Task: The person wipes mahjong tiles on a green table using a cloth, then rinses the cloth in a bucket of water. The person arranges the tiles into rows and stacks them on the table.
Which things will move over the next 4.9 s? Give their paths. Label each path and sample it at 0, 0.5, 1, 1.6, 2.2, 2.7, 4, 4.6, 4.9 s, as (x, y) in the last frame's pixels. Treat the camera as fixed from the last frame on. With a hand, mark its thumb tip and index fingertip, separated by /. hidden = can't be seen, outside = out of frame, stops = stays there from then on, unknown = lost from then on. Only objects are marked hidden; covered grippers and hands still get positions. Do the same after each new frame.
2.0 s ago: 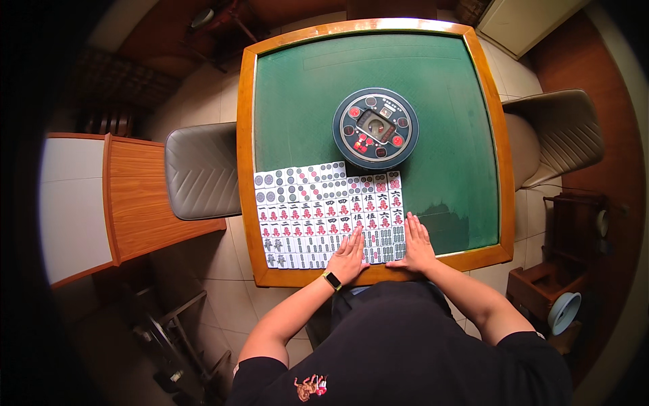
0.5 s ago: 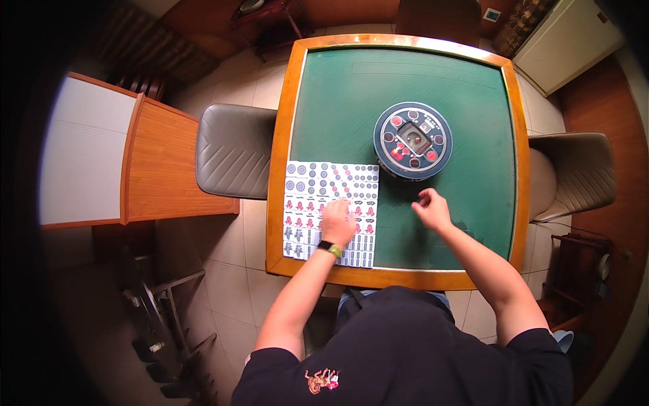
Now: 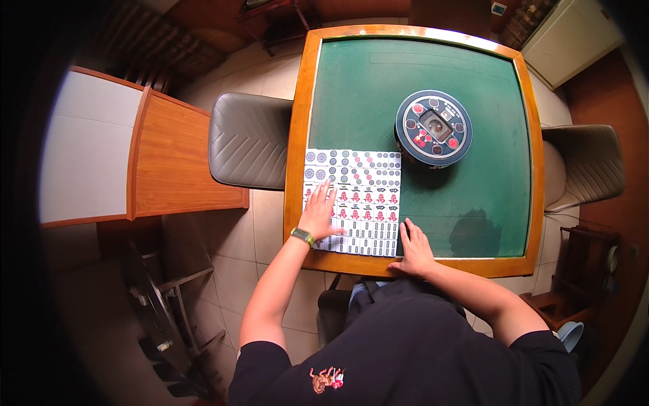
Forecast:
block of face-up mahjong tiles (threes and fours): (374, 203) (374, 203) (374, 203) (376, 203) (379, 203) (397, 193) hidden hidden hidden
left hand: (344, 226)/(333, 187) (364, 190)/(360, 148) (348, 205)/(360, 151) (351, 205)/(361, 151) unknown
right hand: (391, 265)/(404, 223) (388, 262)/(404, 231) (379, 262)/(403, 229) (357, 258)/(352, 246) (356, 256)/(353, 243) (368, 241)/(368, 227) (424, 183)/(434, 184) (453, 164)/(471, 151) (400, 177)/(406, 168)

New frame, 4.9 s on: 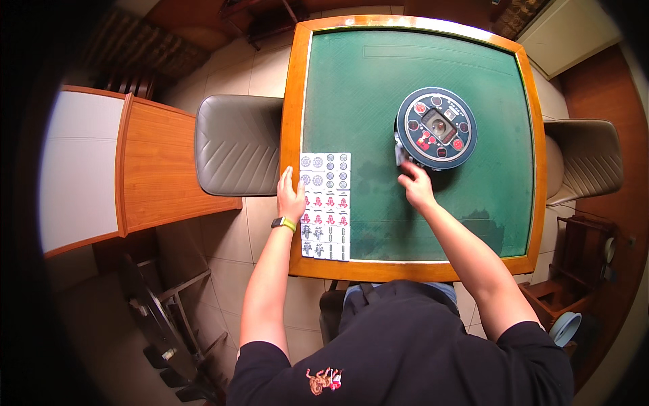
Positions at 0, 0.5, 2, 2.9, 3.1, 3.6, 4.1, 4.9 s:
block of face-up mahjong tiles (ones and twos): (326, 207) (326, 206) (355, 197) (400, 168) (400, 154) hidden hidden hidden
small bunch of loose mahjong tiles: hidden hidden (322, 194) (331, 165) (336, 165) (391, 142) (405, 158) hidden
left hand: (300, 184)/(288, 169) (326, 168)/(318, 146) (399, 187)/(395, 167) (336, 159)/(317, 138) (345, 159)/(322, 137) (383, 138)/(373, 127) (415, 176)/(402, 151) (425, 134)/(421, 112)
right hand: (399, 179)/(405, 168) (342, 272)/(336, 258) (316, 247)/(307, 232) (380, 198)/(366, 184) (411, 184)/(400, 170) (439, 214)/(440, 207) (445, 184)/(445, 180) (451, 174)/(456, 144)

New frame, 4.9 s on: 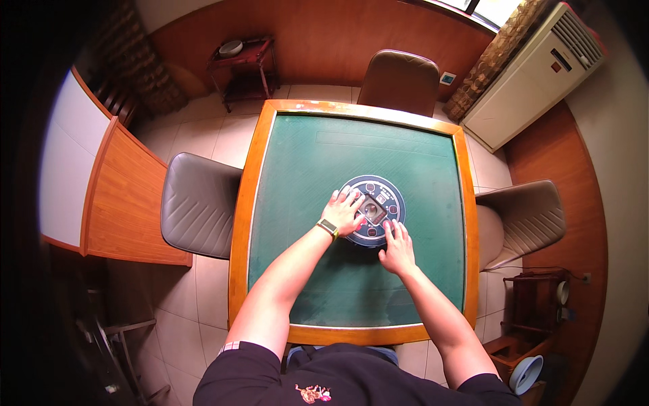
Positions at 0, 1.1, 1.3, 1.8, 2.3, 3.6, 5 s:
left hand: (362, 216)/(360, 195) (283, 322)/(247, 303) (285, 320)/(247, 303) (289, 320)/(249, 304) (297, 321)/(270, 315) (276, 286)/(259, 279) (277, 293)/(266, 288)
right hand: (384, 250)/(389, 224) (440, 316)/(451, 301) stops

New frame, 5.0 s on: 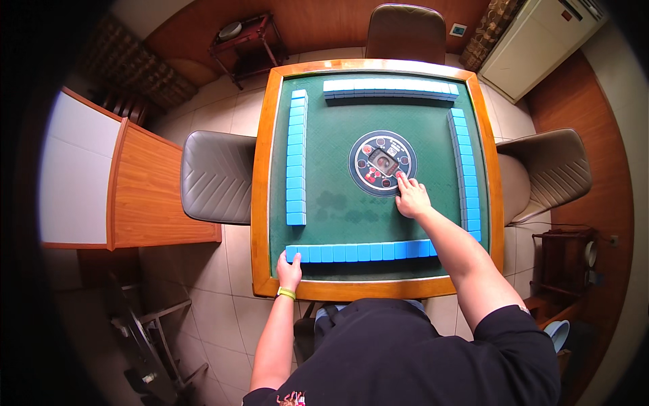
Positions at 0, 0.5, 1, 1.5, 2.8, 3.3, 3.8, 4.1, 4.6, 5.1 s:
row of blue-backed mahjong tiles: (363, 252) (363, 252) (370, 248) (366, 249) (363, 243) (366, 241) (371, 236) (372, 235) (370, 232) (371, 229)
left hand: (298, 253)/(287, 249) (300, 247)/(289, 243) (294, 242)/(289, 245) (298, 252)/(291, 255) (295, 255)/(291, 260) (299, 251)/(291, 256) (302, 241)/(294, 246) (301, 240)/(293, 246) (299, 235)/(291, 241) (303, 232)/(293, 238)
right hand: (399, 197)/(401, 176) (403, 214)/(405, 204) (437, 237)/(444, 236) (419, 239)/(441, 231) (412, 224)/(437, 212) (416, 222)/(440, 211) (421, 220)/(446, 211) stops

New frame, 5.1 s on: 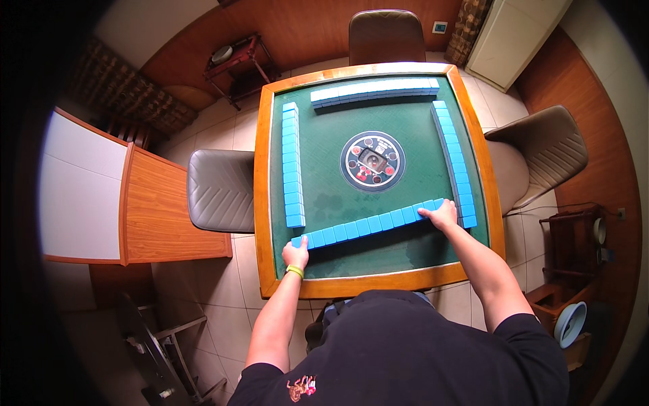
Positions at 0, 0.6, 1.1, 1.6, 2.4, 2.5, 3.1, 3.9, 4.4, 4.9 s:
row of blue-backed mahjong tiles: (368, 225) (369, 226) (370, 233) (374, 248) (375, 269) (375, 269) (376, 268) (376, 265) (375, 256) (374, 246)
left hand: (306, 236)/(298, 243) (307, 237)/(297, 243) (306, 240)/(295, 246) (308, 254)/(297, 258) (311, 272)/(298, 272) (311, 274)/(296, 270) (315, 286)/(297, 272) (316, 281)/(298, 271) (315, 271)/(298, 265) (315, 258)/(291, 259)
right hand: (419, 211)/(444, 204) (418, 211)/(444, 204) (420, 220)/(445, 216) (425, 236)/(449, 231) (429, 262)/(453, 253) (432, 265)/(457, 251) (439, 276)/(456, 251) (439, 265)/(449, 251) (442, 256)/(451, 248) (437, 244)/(459, 242)

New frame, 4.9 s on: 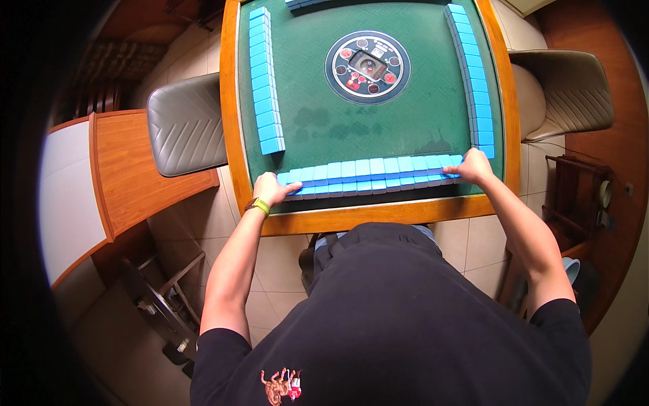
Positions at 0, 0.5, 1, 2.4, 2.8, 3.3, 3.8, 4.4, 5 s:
row of blue-backed mahjong tiles: (369, 168) (369, 165) (366, 163) (368, 159) (367, 161) (368, 156) (362, 146) (369, 144) (369, 144)
left hand: (300, 186)/(273, 189) (300, 181)/(274, 191) (297, 173)/(274, 185) (302, 173)/(282, 176) (301, 172)/(279, 178) (300, 162)/(277, 171) (302, 151)/(275, 160) (297, 186)/(276, 173) (300, 181)/(278, 172)
right hand: (444, 169)/(469, 170) (444, 167)/(467, 167) (442, 159)/(463, 159) (433, 161)/(462, 154) (433, 159)/(461, 157) (432, 149)/(457, 154) (431, 135)/(461, 137) (444, 177)/(462, 157) (441, 169)/(459, 159)

